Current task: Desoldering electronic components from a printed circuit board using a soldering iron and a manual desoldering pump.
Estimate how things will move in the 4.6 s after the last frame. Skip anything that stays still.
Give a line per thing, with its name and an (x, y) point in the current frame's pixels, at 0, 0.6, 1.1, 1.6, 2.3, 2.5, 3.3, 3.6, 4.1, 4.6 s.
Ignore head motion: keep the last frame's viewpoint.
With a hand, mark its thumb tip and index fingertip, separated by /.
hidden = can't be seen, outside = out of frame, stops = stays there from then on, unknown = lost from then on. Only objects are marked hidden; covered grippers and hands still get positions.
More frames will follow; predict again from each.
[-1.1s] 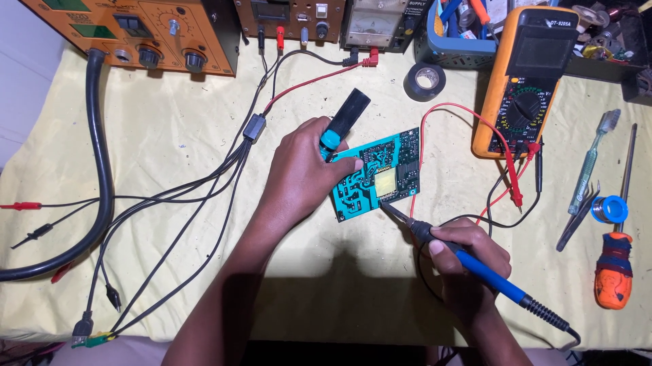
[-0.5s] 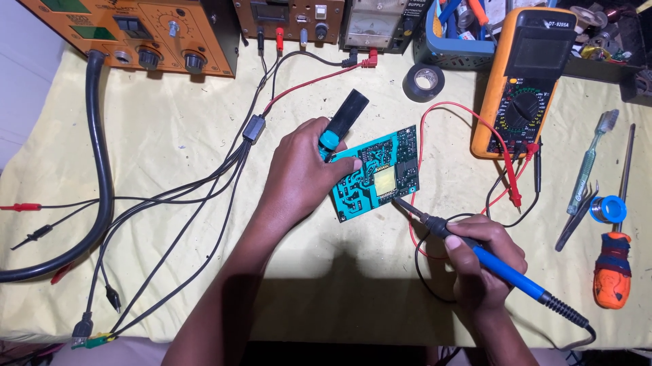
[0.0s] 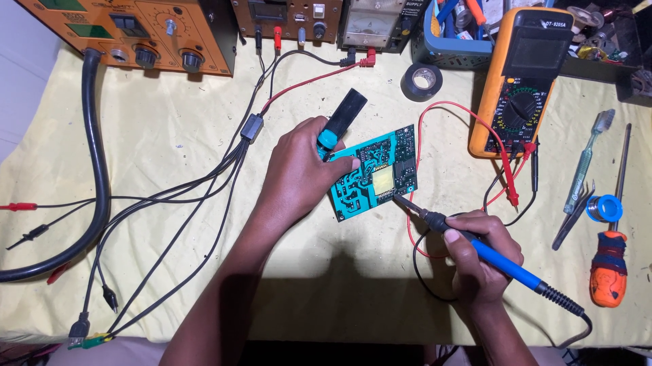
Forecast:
blue-handled soldering iron: (482, 251) (479, 253) (473, 255) (471, 256) (469, 257) (467, 257) (464, 258) (479, 258) (473, 257) (486, 253)
right hand: (452, 235)/(452, 224) (450, 236)/(448, 228) (444, 238)/(442, 231) (441, 239)/(440, 231) (438, 240)/(437, 233) (438, 239)/(437, 233) (434, 238)/(431, 233) (451, 240)/(449, 232) (446, 240)/(443, 232) (460, 236)/(465, 225)

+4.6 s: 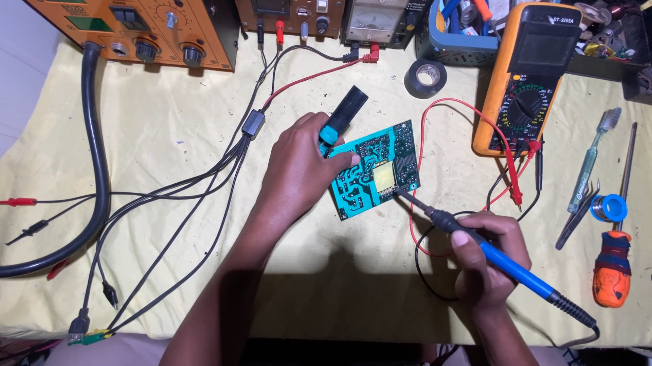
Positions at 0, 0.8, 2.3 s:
blue-handled soldering iron: (489, 252) outside outside
black and teal desoldering pump: (339, 120) (329, 133) (333, 131)
left hand: (355, 159)/(337, 146) (342, 148)/(320, 139) (349, 142)/(326, 140)
right hand: (463, 235)/(468, 224) outside outside

